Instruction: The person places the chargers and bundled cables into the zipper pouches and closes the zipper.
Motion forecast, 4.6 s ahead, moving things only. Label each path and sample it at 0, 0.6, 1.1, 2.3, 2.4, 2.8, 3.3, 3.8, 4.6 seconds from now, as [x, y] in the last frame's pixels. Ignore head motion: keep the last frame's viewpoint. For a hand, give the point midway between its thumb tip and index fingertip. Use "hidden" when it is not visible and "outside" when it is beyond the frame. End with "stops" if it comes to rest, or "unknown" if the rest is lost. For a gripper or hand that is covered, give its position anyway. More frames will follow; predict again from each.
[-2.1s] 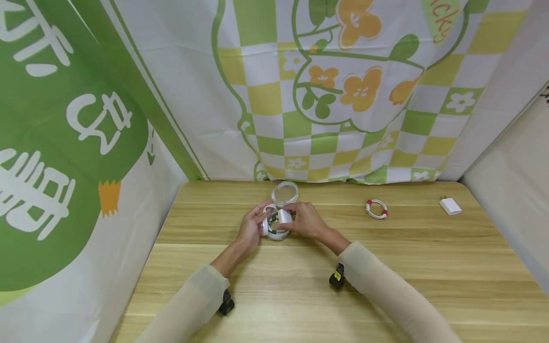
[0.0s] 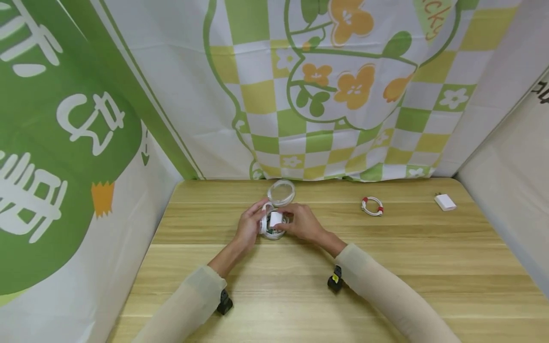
round clear zipper pouch: [272, 224] [274, 224] [272, 224] [274, 224] [274, 224] [278, 226] [282, 227] [286, 227] [289, 229]
white charger: [276, 219] [278, 221] [276, 221] [276, 219] [277, 219] [280, 220] [282, 221] [286, 221] [289, 223]
left hand: [260, 204] [263, 202] [261, 199] [265, 210] [265, 211] [268, 215] [269, 219] [266, 218] [281, 218]
right hand: [269, 218] [277, 208] [275, 208] [273, 216] [274, 216] [279, 212] [279, 212] [280, 210] [288, 221]

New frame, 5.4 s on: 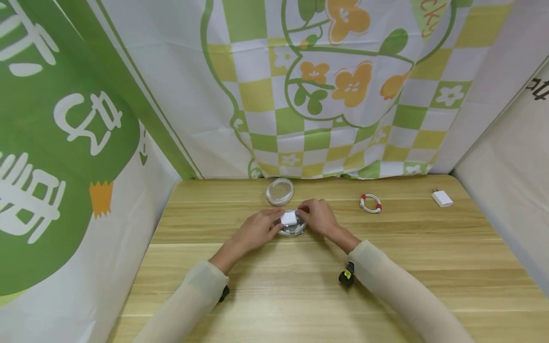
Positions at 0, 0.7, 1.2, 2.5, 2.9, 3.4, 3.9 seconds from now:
right hand: [289, 210] [299, 211] [303, 220] [295, 230] [295, 230] [298, 227] [303, 220]

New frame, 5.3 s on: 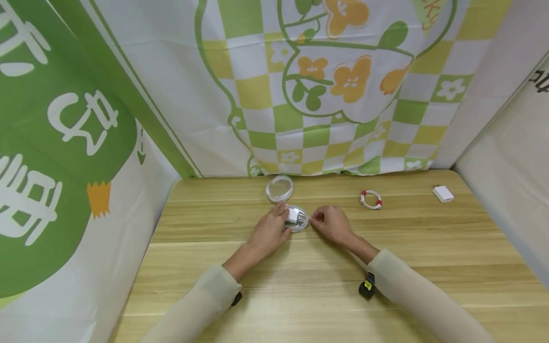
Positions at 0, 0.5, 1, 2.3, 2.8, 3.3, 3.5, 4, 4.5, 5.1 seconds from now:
right hand: [303, 219] [300, 227] [299, 228] [293, 211] [293, 211] [298, 217] [298, 222] [298, 228] [299, 227] [300, 217]

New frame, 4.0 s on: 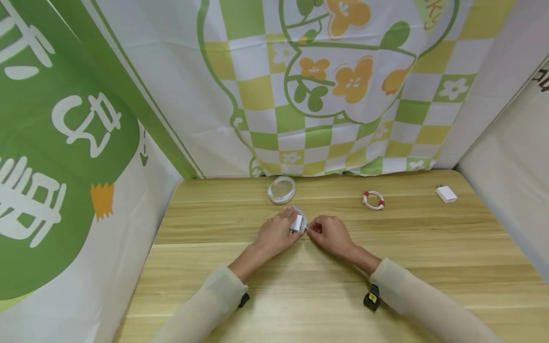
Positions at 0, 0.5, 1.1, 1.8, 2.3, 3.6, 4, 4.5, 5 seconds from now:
right hand: [301, 229] [302, 227] [302, 218] [301, 215] [303, 223] [304, 218] [302, 216] [302, 220] [301, 228]

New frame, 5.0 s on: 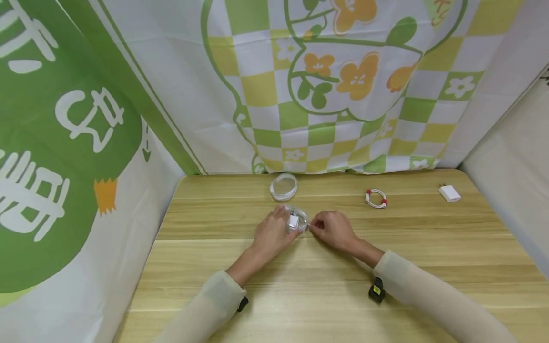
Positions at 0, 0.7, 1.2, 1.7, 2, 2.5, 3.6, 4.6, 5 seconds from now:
round clear zipper pouch: [296, 220] [295, 221] [296, 222] [296, 222] [295, 222] [307, 220] [319, 196] [320, 187] [319, 188]
white charger: [293, 221] [292, 224] [293, 226] [292, 226] [292, 226] [304, 223] [318, 199] [319, 190] [317, 188]
left hand: [287, 220] [288, 224] [289, 224] [289, 226] [289, 225] [301, 223] [313, 196] [315, 189] [308, 186]
right hand: [303, 226] [299, 232] [303, 227] [300, 220] [301, 220] [312, 219] [325, 201] [325, 193] [325, 193]

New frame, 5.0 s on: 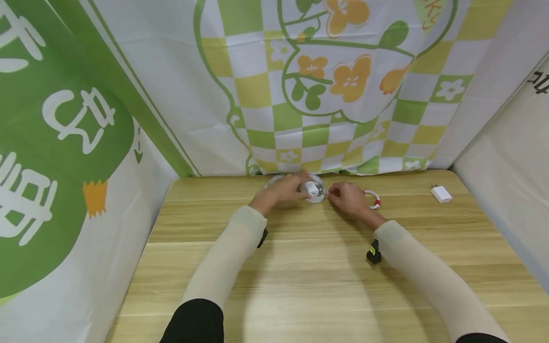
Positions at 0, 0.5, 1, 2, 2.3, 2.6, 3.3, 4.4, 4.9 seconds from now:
round clear zipper pouch: [274, 182] [274, 182] [274, 182] [280, 188] [280, 188] [279, 191] [275, 197] stops
left hand: [303, 187] [281, 186] [274, 189] [277, 188] [276, 190] [275, 192] [272, 198] [276, 193] [271, 186]
right hand: [320, 194] [326, 193] [337, 196] [353, 198] [353, 199] stops

